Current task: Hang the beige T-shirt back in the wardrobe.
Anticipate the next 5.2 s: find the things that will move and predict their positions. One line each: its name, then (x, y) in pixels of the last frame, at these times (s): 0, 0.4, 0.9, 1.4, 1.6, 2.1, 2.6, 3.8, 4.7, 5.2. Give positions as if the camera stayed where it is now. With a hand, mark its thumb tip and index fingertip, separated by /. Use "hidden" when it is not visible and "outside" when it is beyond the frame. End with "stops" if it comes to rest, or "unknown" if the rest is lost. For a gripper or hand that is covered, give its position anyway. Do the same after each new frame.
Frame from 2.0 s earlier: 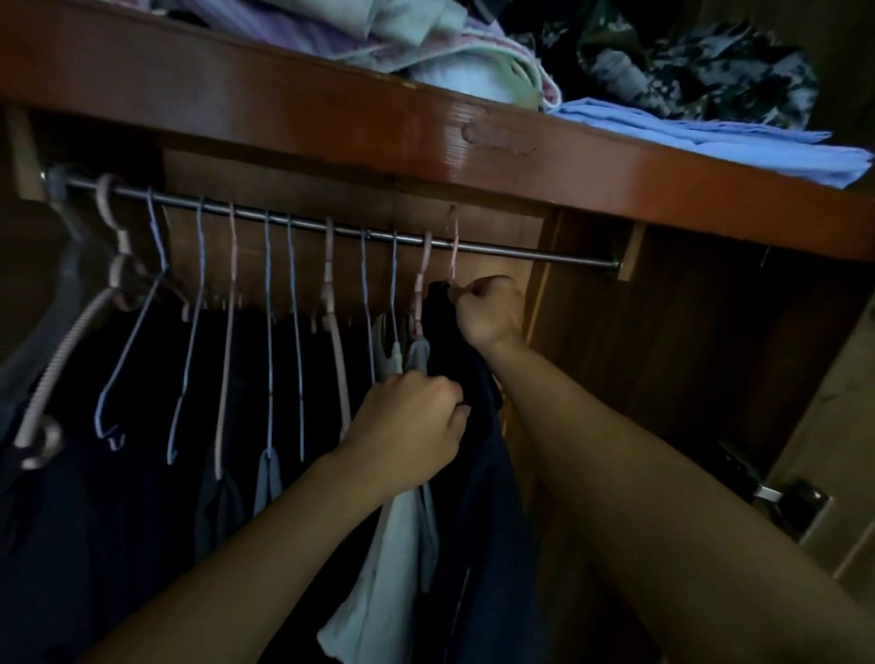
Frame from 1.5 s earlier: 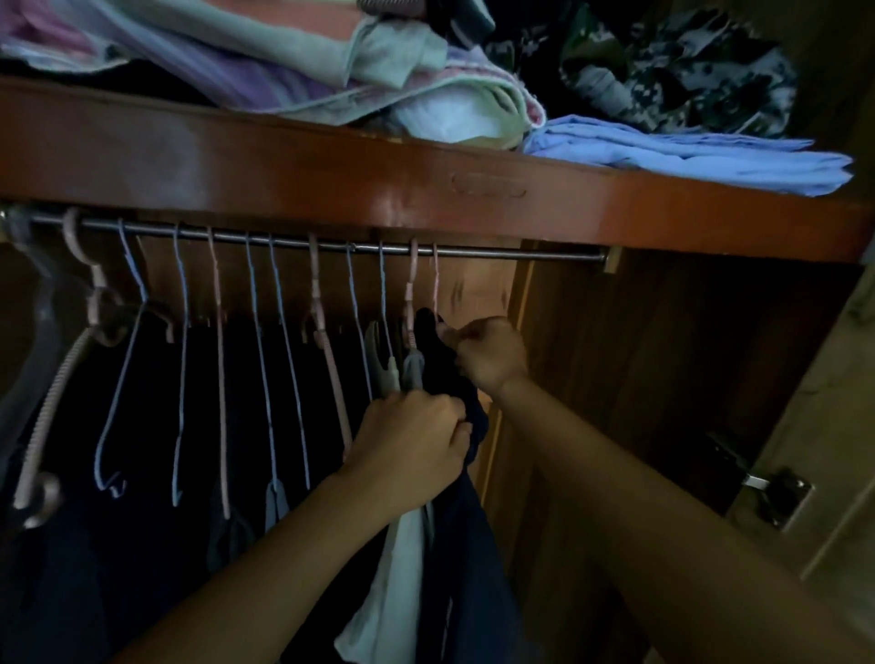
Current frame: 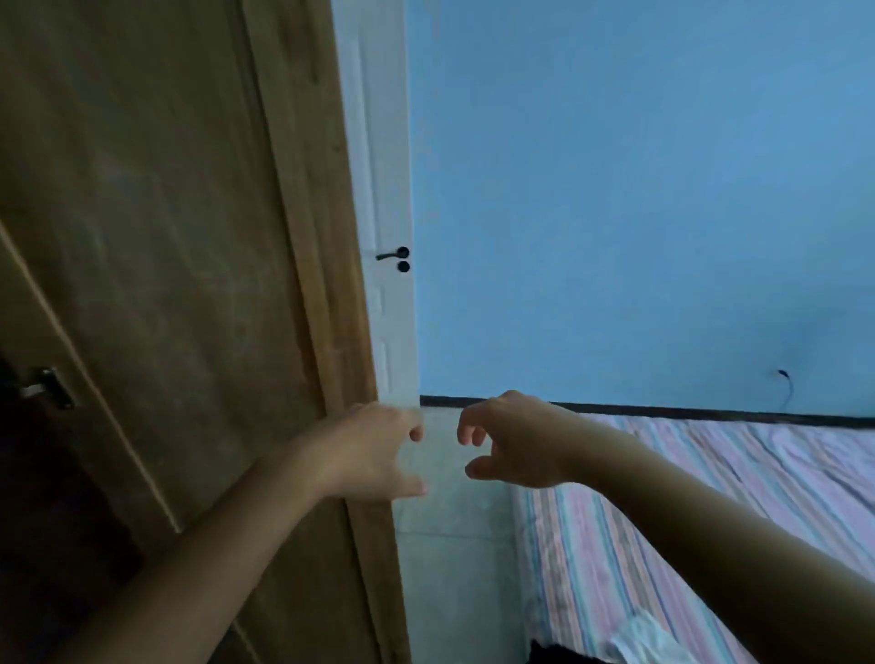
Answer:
orange T-shirt on clear hanger: hidden outside outside outside outside outside outside outside (683, 643) (515, 506)
left hand: (439, 483)/(431, 433) (571, 483)/(575, 431) (738, 588)/(744, 546) outside outside outside outside outside (665, 529)/(676, 508) (483, 342)/(485, 308)
right hand: (462, 465)/(457, 436) (612, 473)/(609, 452) outside/(866, 654) outside outside outside outside outside (836, 616)/(826, 609) (660, 363)/(659, 381)

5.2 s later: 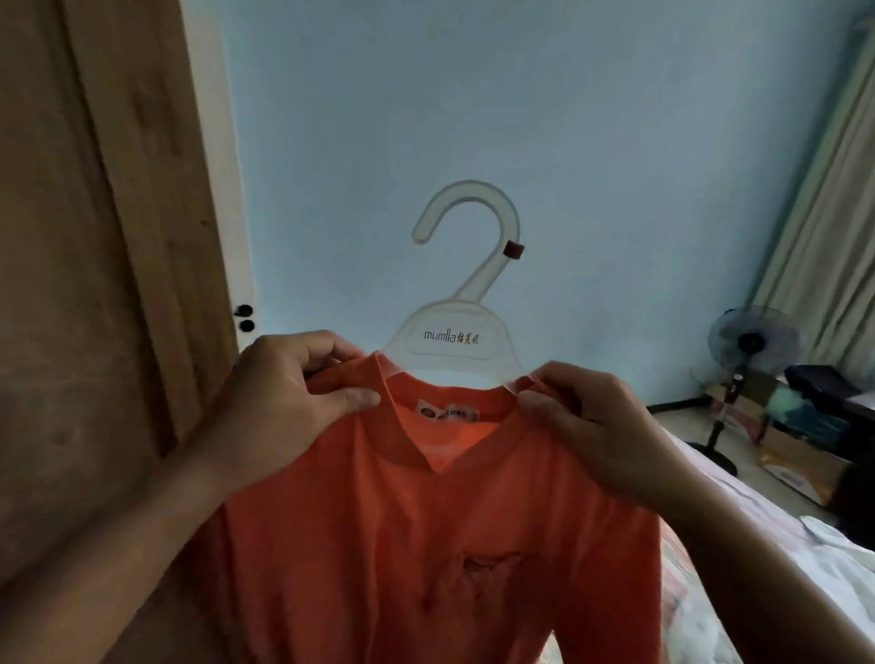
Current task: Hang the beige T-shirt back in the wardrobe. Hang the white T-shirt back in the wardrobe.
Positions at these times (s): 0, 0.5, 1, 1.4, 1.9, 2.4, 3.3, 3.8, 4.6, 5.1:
orange T-shirt on clear hanger: (437, 548) (262, 589) outside outside outside outside outside outside outside hidden
left hand: (378, 400)/(378, 369) (80, 430)/(84, 396) outside unknown
right hand: (520, 393)/(522, 407) (299, 383)/(308, 402) outside outside unknown

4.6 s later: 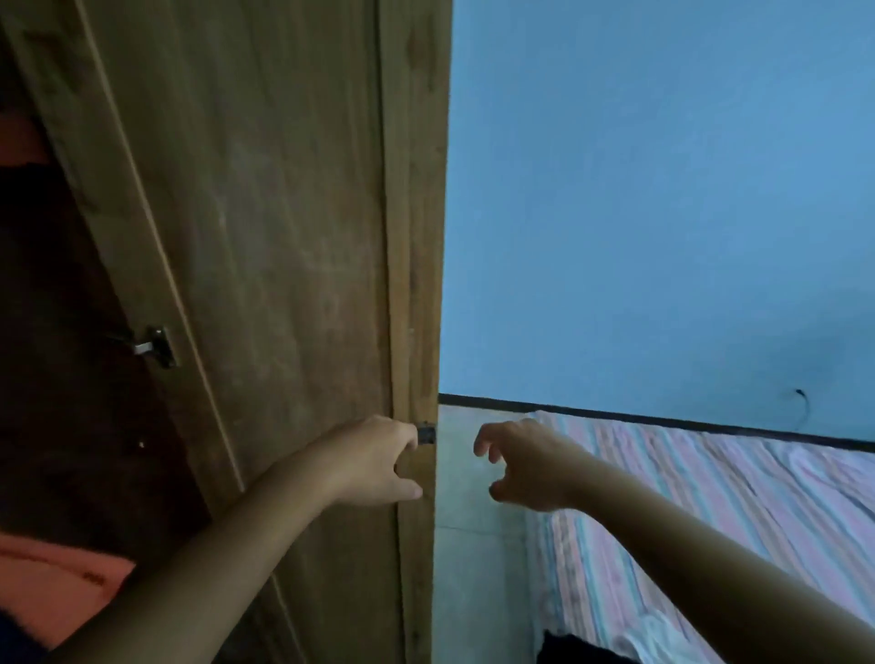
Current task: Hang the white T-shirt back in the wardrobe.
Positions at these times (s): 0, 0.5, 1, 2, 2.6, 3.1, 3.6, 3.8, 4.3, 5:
beige T-shirt with yellow patch: hidden outside outside outside outside outside outside outside (743, 651) (688, 479)
left hand: (426, 485)/(425, 439) (636, 511)/(633, 473) (810, 620)/(812, 585) outside outside outside outside outside (742, 536)/(740, 541) (665, 339)/(672, 342)
right hand: (488, 481)/(471, 446) (741, 568)/(737, 528) outside outside outside outside outside outside outside (786, 382)/(783, 387)

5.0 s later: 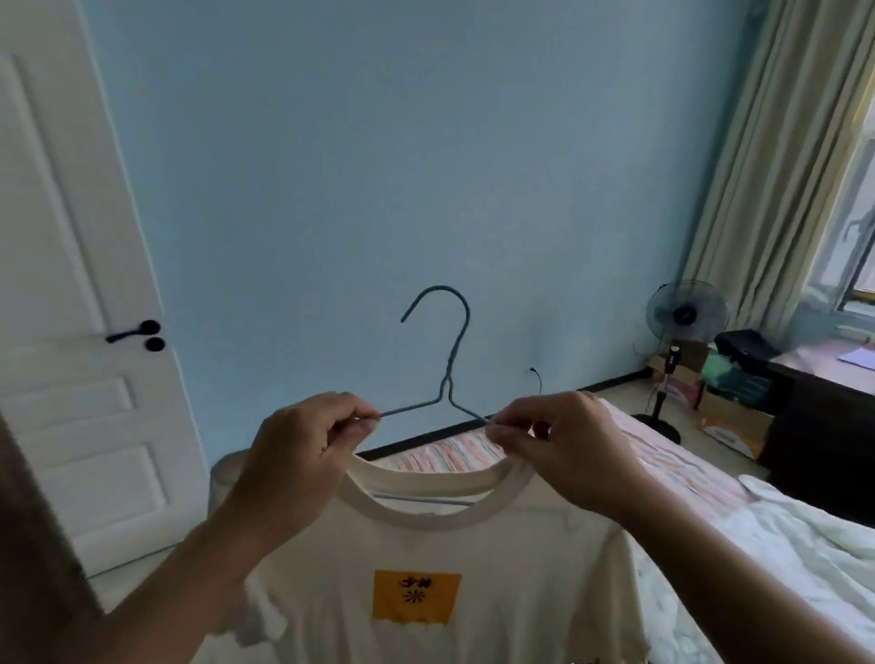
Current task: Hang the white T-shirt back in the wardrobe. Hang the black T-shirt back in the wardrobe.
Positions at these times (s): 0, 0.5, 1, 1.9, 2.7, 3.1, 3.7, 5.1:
beige T-shirt with yellow patch: (437, 582) outside outside hidden hidden hidden hidden hidden
left hand: (372, 419)/(380, 421) (107, 494)/(131, 485) outside unknown
right hand: (489, 430)/(488, 436) (282, 418)/(269, 427) outside unknown

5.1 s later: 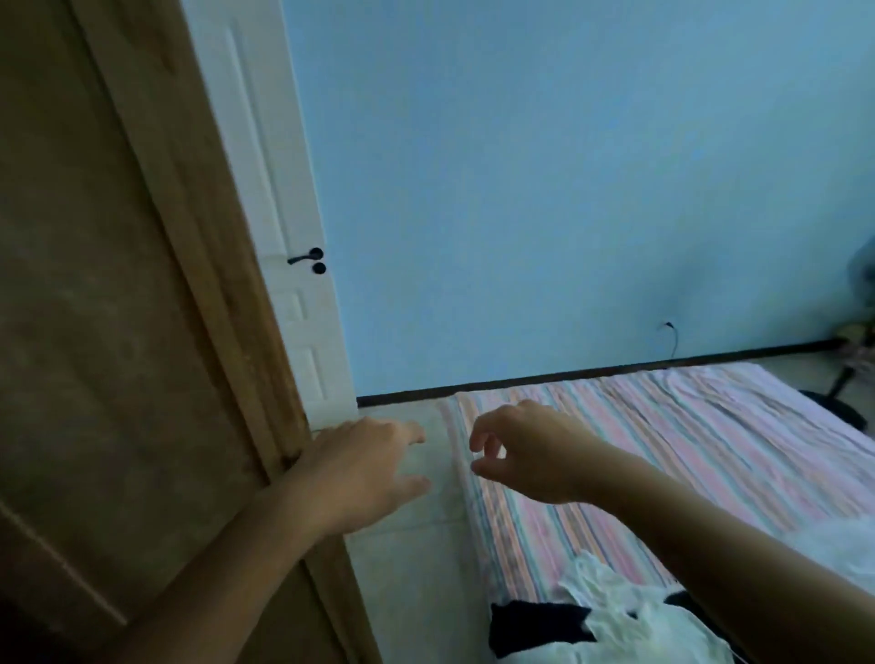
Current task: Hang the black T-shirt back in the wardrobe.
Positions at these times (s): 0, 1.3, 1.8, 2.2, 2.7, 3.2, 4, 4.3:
plain off-white T-shirt on wire hanger: (643, 641) (643, 641) outside outside outside outside outside (587, 636)
left hand: (439, 472)/(430, 420) (793, 584)/(780, 566) (763, 627)/(759, 614) (723, 643)/(729, 625) (724, 640)/(721, 644) (729, 632)/(737, 638) (639, 538)/(640, 538) (552, 487)/(551, 487)
right hand: (467, 456)/(465, 444) outside outside outside outside outside (725, 590)/(723, 597) (649, 524)/(649, 531)

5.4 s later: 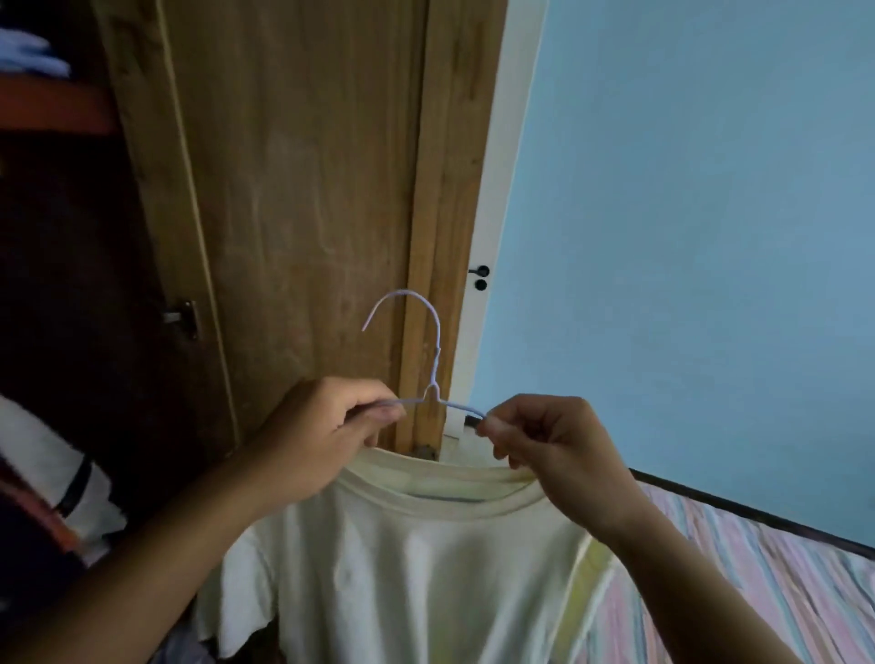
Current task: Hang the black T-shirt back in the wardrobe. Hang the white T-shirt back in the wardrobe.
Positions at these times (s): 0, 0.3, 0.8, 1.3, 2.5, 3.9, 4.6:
plain off-white T-shirt on wire hanger: (417, 575) (337, 561) (245, 528) (235, 489) (73, 417) (79, 474) (79, 474)
left hand: (400, 406)/(395, 424) (299, 396)/(304, 416) (61, 360)/(69, 349) outside outside (17, 399)/(19, 347) (363, 512)/(376, 446)
right hand: (487, 423)/(482, 439) (368, 396)/(360, 414) (200, 358)/(184, 379) (141, 301)/(134, 324) outside (85, 401)/(102, 377) (411, 521)/(427, 483)

